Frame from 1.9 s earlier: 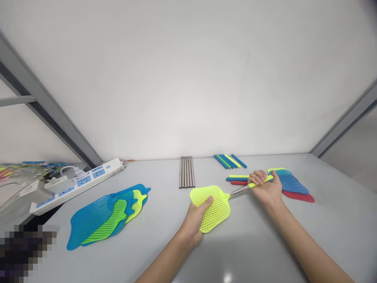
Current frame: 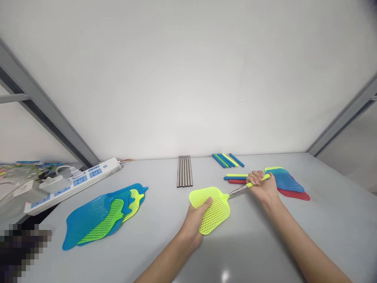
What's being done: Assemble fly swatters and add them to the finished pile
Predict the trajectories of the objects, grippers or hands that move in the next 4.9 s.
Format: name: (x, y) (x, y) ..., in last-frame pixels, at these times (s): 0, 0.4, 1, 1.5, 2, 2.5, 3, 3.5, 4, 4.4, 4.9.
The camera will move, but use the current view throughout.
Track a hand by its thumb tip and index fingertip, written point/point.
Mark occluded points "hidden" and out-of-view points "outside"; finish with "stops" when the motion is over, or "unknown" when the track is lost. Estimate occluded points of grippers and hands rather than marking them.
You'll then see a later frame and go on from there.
neon yellow telescopic fly swatter: (219, 204) (219, 204) (218, 204) (218, 209) (215, 202) (204, 192) (197, 198) (194, 207) (192, 205) stops
left hand: (213, 198)/(215, 196) (212, 198)/(215, 197) (212, 198)/(215, 197) (213, 202)/(214, 201) (210, 194)/(212, 193) (194, 180)/(192, 177) (209, 199)/(213, 195) (211, 204)/(217, 204) (208, 203)/(213, 205) (207, 203)/(210, 205) (209, 202)/(212, 207)
right hand: (265, 171)/(266, 179) (262, 173)/(265, 175) (264, 175)/(267, 180) (259, 177)/(265, 184) (264, 171)/(263, 178) (233, 175)/(227, 182) (226, 182)/(221, 189) (215, 193)/(220, 210) (212, 194)/(217, 206) (215, 192)/(214, 211) (212, 198)/(218, 210)

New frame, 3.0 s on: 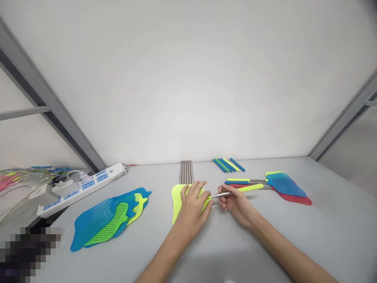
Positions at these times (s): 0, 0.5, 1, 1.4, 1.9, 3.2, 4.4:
neon yellow telescopic fly swatter: (199, 201) (196, 211) (194, 209) (192, 207) (193, 207) (193, 205) (191, 203)
left hand: (210, 202)/(214, 199) (212, 208)/(218, 207) (209, 206)/(214, 209) (208, 206)/(211, 208) (210, 205)/(213, 210) (209, 203)/(211, 209) (207, 201)/(207, 206)
right hand: (226, 186)/(221, 193) (216, 197)/(220, 213) (213, 198)/(218, 210) (216, 196)/(215, 214) (213, 202)/(218, 213) (212, 201)/(219, 208) (212, 199)/(220, 207)

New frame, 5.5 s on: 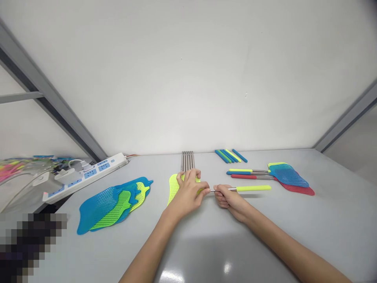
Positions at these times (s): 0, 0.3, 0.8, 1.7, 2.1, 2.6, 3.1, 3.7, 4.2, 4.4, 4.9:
neon yellow telescopic fly swatter: (192, 189) (192, 188) (190, 189) (190, 192) (186, 192) (190, 187) (189, 188) (188, 188) (185, 187) stops
left hand: (207, 189)/(207, 193) (207, 188)/(207, 192) (206, 188)/(207, 192) (207, 191)/(209, 196) (207, 194)/(215, 197) (204, 195)/(216, 197) (206, 192)/(214, 196) (206, 191)/(212, 197) (204, 189)/(208, 195) stops

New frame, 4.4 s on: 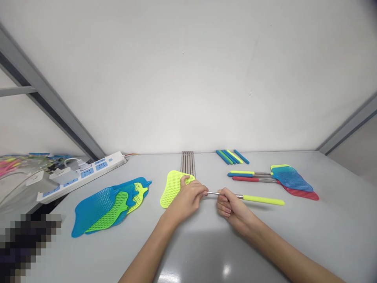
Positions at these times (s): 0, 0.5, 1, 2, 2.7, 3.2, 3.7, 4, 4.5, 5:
neon yellow telescopic fly swatter: (184, 189) (183, 189) (182, 188) (179, 188) (181, 187) (174, 194) (173, 196) (174, 193) (175, 191) (174, 189)
left hand: (203, 191)/(208, 198) (201, 191)/(207, 197) (201, 190)/(206, 196) (197, 189)/(203, 194) (202, 190)/(212, 187) (210, 197)/(215, 201) (216, 196)/(214, 202) (214, 196)/(216, 201) (213, 194)/(217, 196) (210, 194)/(216, 195)
right hand: (219, 190)/(227, 200) (220, 190)/(228, 200) (220, 189)/(228, 199) (221, 187)/(229, 197) (225, 182)/(231, 194) (220, 188)/(224, 203) (218, 189)/(225, 201) (217, 191)/(224, 202) (219, 187)/(224, 200) (222, 184)/(222, 202)

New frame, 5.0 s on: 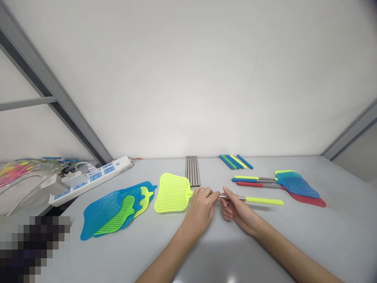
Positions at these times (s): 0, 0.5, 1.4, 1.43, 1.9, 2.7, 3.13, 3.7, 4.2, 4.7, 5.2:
neon yellow telescopic fly swatter: (180, 193) (181, 193) (181, 183) (180, 183) (176, 183) (175, 184) (172, 189) (166, 195) (167, 197) stops
left hand: (216, 198)/(221, 199) (216, 198)/(218, 205) (208, 192)/(213, 196) (207, 192)/(213, 196) (203, 191)/(208, 195) (207, 190)/(208, 195) (214, 194)/(214, 196) (219, 199)/(221, 202) (219, 198)/(219, 203) (215, 197)/(217, 205) (216, 198)/(215, 206)
right hand: (227, 188)/(227, 207) (223, 192)/(229, 204) (225, 188)/(233, 201) (225, 188)/(233, 201) (226, 188)/(234, 200) (228, 188)/(234, 200) (226, 188)/(230, 202) (223, 192)/(228, 207) (223, 193)/(228, 207) (223, 193)/(227, 207) (221, 194)/(231, 207)

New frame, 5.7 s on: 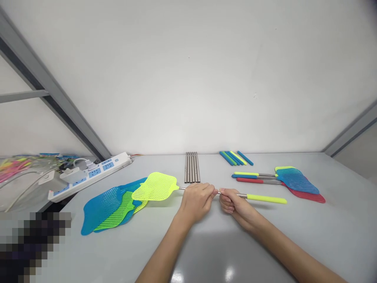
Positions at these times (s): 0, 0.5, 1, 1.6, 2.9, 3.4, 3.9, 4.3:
neon yellow telescopic fly swatter: (165, 187) (164, 186) (164, 185) (161, 186) (161, 182) stops
left hand: (215, 191)/(212, 199) (213, 191)/(210, 198) (213, 191)/(209, 196) (214, 193)/(211, 194) (209, 189)/(207, 194) (207, 188)/(206, 194) (207, 187)/(205, 193) (206, 187)/(203, 192)
right hand: (221, 190)/(231, 202) (222, 189)/(232, 200) (223, 187)/(232, 200) (227, 184)/(229, 203) stops

